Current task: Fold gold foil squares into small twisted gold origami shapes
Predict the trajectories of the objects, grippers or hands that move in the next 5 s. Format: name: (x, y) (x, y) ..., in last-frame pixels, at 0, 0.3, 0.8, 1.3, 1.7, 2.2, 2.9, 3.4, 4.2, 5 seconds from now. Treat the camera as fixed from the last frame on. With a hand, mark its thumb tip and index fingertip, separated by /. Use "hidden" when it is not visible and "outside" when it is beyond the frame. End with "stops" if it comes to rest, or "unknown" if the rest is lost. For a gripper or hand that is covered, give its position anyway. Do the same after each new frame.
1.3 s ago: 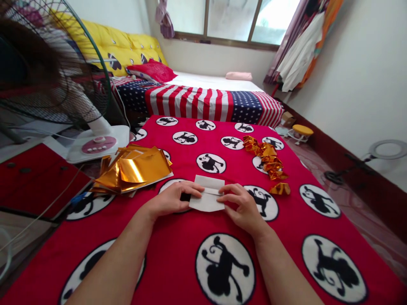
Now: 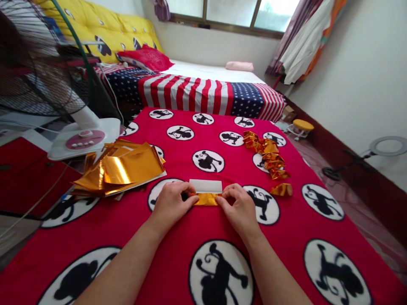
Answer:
left hand: (197, 197)/(195, 196) (196, 194)/(196, 196) (195, 194)/(195, 197) (192, 191)/(190, 195) (192, 191)/(190, 195) (191, 192)/(190, 194) (196, 197)/(189, 192) (190, 191)/(189, 195) (191, 192)/(195, 193) (198, 199)/(194, 194)
right hand: (220, 196)/(223, 202) (222, 194)/(224, 201) (222, 194)/(224, 201) (222, 194)/(224, 202) (224, 194)/(226, 202) (224, 195)/(220, 194) (224, 196)/(219, 195) (224, 196)/(222, 194) (212, 188)/(218, 196) (221, 195)/(220, 197)

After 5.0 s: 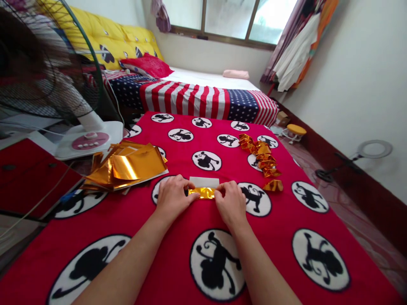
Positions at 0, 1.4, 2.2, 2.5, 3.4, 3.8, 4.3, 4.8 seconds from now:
left hand: (198, 194)/(193, 190) (190, 194)/(194, 189) (193, 189)/(193, 190) (197, 192)/(193, 189) (213, 218)/(208, 189) (199, 212)/(201, 189) (201, 213)/(201, 189) (222, 212)/(222, 190)
right hand: (218, 191)/(217, 192) (224, 197)/(217, 191) (172, 218)/(193, 187) (203, 218)/(214, 191) (208, 215)/(214, 191) (187, 217)/(197, 187) (190, 221)/(206, 191) (196, 221)/(203, 193)

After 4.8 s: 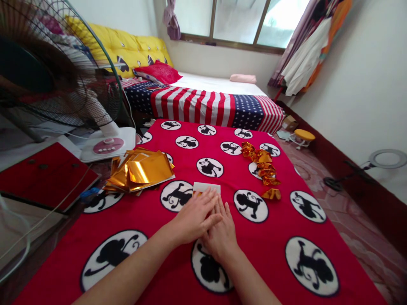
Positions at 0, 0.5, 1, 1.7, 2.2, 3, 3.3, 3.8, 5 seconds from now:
gold foil square with white back: (207, 191) (206, 192) (207, 193) (215, 194) (210, 199) (210, 198) (210, 197) (208, 192) (207, 203)
left hand: (220, 216)/(222, 196) (211, 221)/(208, 195) (211, 223)/(208, 196) (199, 207)/(196, 188) (196, 208)/(195, 188) (200, 197)/(200, 193) (202, 198)/(202, 193) (197, 195)/(203, 196) (209, 225)/(212, 219)
right hand: (198, 223)/(205, 198) (202, 222)/(209, 197) (212, 214)/(217, 193) (221, 202)/(226, 187) (224, 214)/(216, 210) (224, 204)/(223, 199) (223, 202)/(224, 193) (225, 205)/(224, 194) (218, 215)/(215, 216)

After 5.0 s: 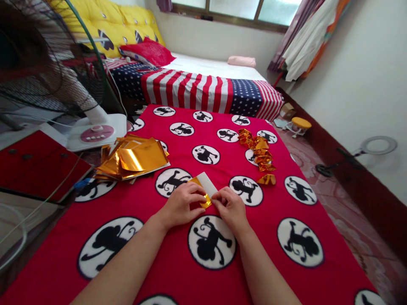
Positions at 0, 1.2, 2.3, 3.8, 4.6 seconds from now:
left hand: (205, 210)/(208, 204) (202, 206)/(211, 202) (206, 198)/(205, 202) stops

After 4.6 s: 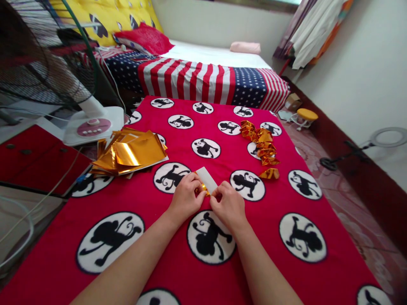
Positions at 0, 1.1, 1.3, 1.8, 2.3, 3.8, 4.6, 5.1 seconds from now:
left hand: (204, 190)/(203, 193) (204, 189)/(205, 192) (202, 189)/(206, 192) (199, 188)/(205, 192) (199, 189)/(201, 191) (201, 184)/(204, 186) (205, 186)/(207, 187) (207, 186)/(209, 188)
right hand: (215, 197)/(214, 200) (212, 193)/(212, 189) (215, 195)/(210, 192) (209, 189)/(210, 190) (214, 184)/(215, 185) (216, 188)/(216, 183) (221, 188)/(213, 184) (216, 185)/(210, 186)

